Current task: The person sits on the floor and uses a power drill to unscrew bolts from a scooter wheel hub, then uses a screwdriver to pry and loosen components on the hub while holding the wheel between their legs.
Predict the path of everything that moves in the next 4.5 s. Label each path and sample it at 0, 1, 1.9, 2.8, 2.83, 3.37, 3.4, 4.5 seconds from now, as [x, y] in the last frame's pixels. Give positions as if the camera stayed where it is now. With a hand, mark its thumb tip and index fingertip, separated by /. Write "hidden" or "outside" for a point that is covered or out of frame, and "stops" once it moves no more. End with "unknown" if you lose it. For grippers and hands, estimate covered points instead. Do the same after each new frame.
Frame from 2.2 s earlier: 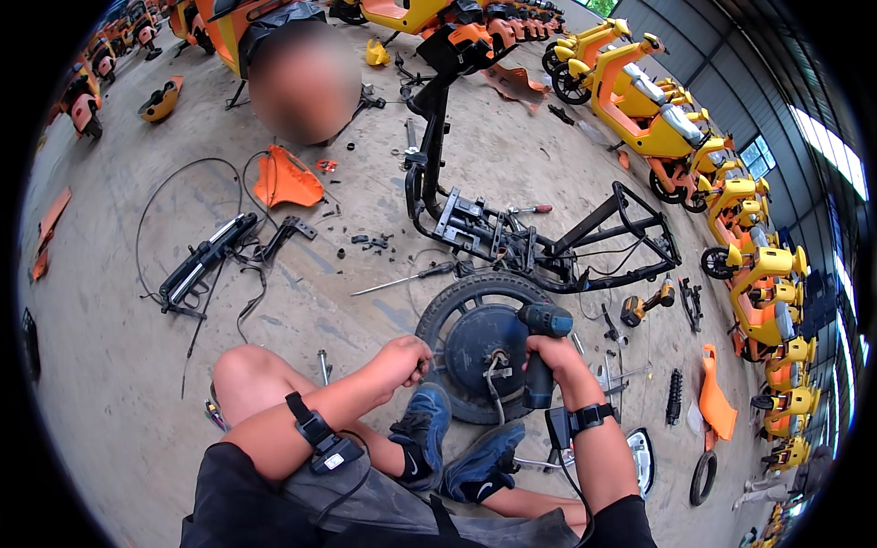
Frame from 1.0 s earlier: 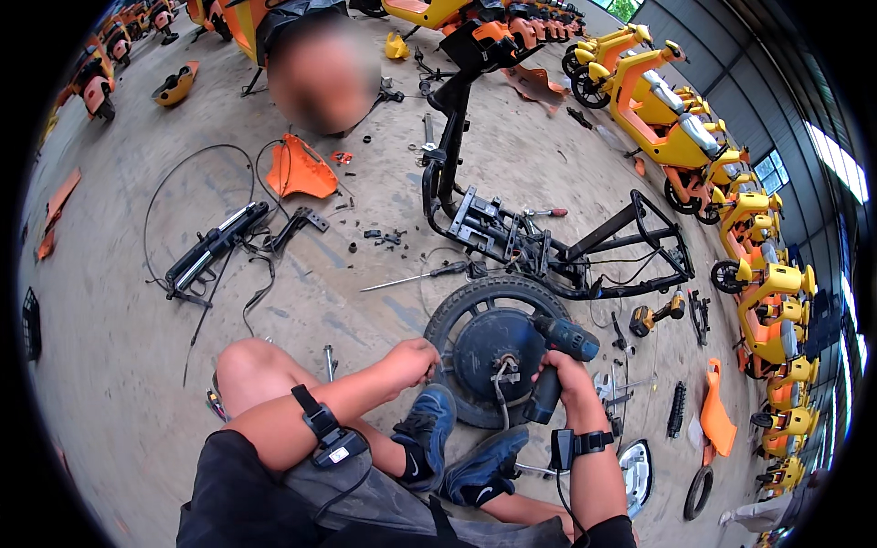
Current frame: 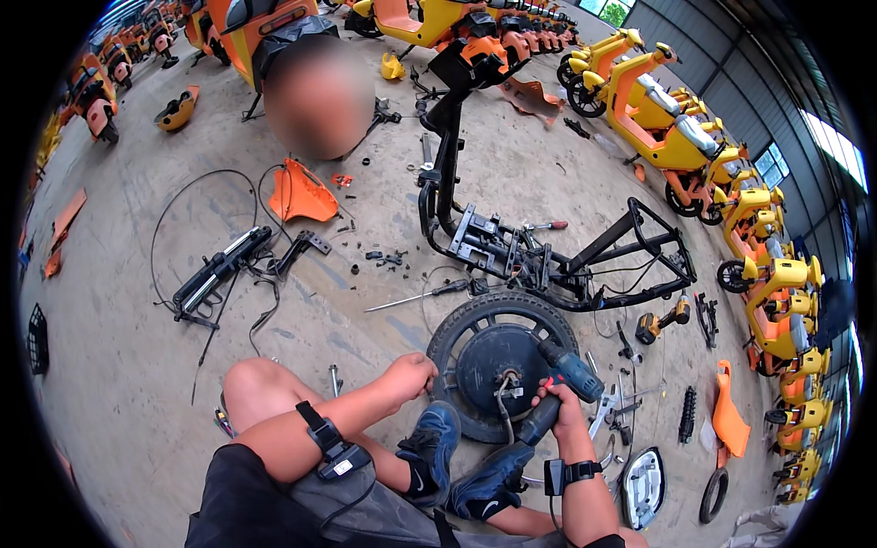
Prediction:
blue cordless drill: [563, 382] [674, 477] [658, 485] [684, 491] [682, 492] [647, 486] [647, 491] [616, 498]
right hand: [552, 386]/[543, 383] [672, 483]/[663, 468] [653, 479]/[646, 473] [675, 495]/[667, 495] [674, 494]/[667, 494] [646, 480]/[632, 482] [645, 482]/[632, 482] [609, 523]/[622, 494]

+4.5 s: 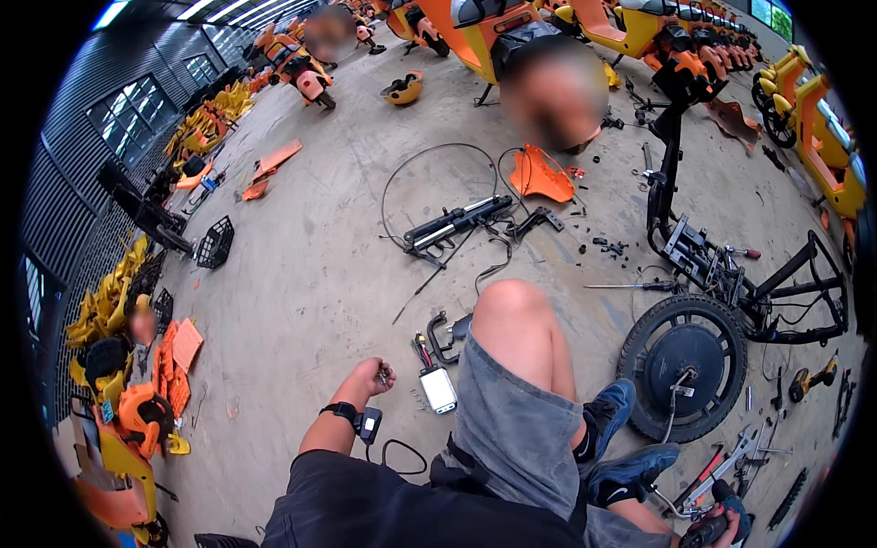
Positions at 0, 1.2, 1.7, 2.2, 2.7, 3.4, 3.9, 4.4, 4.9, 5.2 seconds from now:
blue cordless drill: [724, 512] [707, 527] [703, 530] [698, 520] [715, 524] outside outside outside hidden hidden
handful of small bolts: [385, 374] [414, 390] hidden hidden hidden hidden hidden hidden hidden hidden
left hand: [380, 359]/[384, 365] [409, 379]/[414, 381] [624, 278]/[638, 277] [663, 391]/[659, 397] [656, 390]/[655, 395] [650, 390]/[647, 394] [640, 330]/[642, 332] [579, 197]/[576, 194] [498, 370]/[493, 361] [546, 389]/[539, 373]
right hand: [705, 536]/[729, 512] [709, 527]/[706, 522] [709, 523]/[701, 519] [695, 515]/[693, 516] [713, 521]/[708, 518] outside outside outside outside outside

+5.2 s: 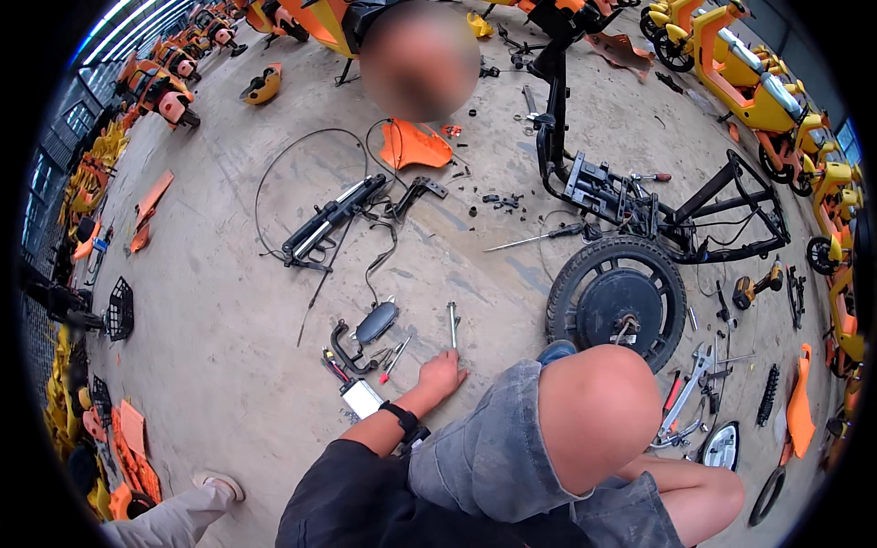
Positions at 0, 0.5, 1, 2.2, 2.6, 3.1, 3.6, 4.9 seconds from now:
long black-handled screwdriver: [539, 238] [539, 238] [537, 237] [766, 417] [704, 380] [658, 344] stops
left hand: [465, 370]/[453, 356] [478, 265]/[474, 256] [479, 257]/[475, 249] [628, 407]/[633, 397] [651, 382]/[663, 354] [652, 397]/[659, 382] [666, 385]/[668, 368] [653, 394]/[659, 377]

